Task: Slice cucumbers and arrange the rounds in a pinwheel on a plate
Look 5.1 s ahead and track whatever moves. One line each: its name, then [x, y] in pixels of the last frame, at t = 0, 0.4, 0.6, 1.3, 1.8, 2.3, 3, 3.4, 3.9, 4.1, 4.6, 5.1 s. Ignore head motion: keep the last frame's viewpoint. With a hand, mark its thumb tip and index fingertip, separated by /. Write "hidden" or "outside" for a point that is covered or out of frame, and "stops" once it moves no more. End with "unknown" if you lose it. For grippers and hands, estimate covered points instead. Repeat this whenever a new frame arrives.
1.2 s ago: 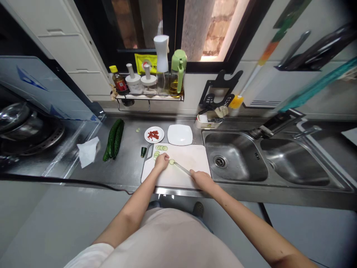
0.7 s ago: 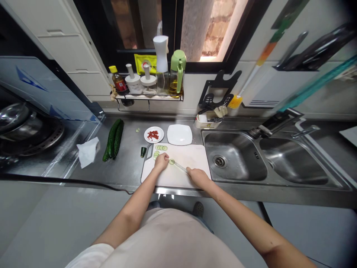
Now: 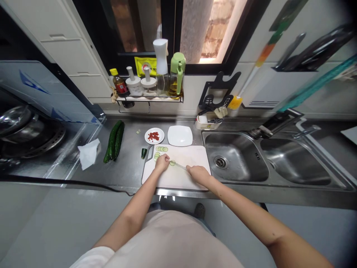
kitchen knife: [184, 167] [184, 167] [185, 168] [189, 173] stops
cucumber slice: [172, 163] [172, 163] [172, 163] [173, 163] [173, 163] [173, 163] [159, 160] [157, 160] hidden hidden hidden hidden
cucumber slice: hidden hidden hidden hidden hidden hidden hidden hidden hidden hidden [164, 148] [172, 159]
left hand: [168, 161]/[169, 159] [168, 161]/[169, 159] [168, 161]/[169, 159] [171, 162]/[170, 160] [171, 162]/[171, 160] [171, 162]/[172, 162] [157, 159]/[158, 158] [153, 161]/[154, 159] [161, 153]/[162, 149] [164, 151]/[164, 146] [164, 150]/[166, 148] [169, 158]/[170, 156]
right hand: [192, 171]/[189, 170] [193, 170]/[189, 170] [194, 172]/[191, 171] [196, 177]/[196, 177] [194, 175]/[195, 176] [189, 173]/[189, 172] stops

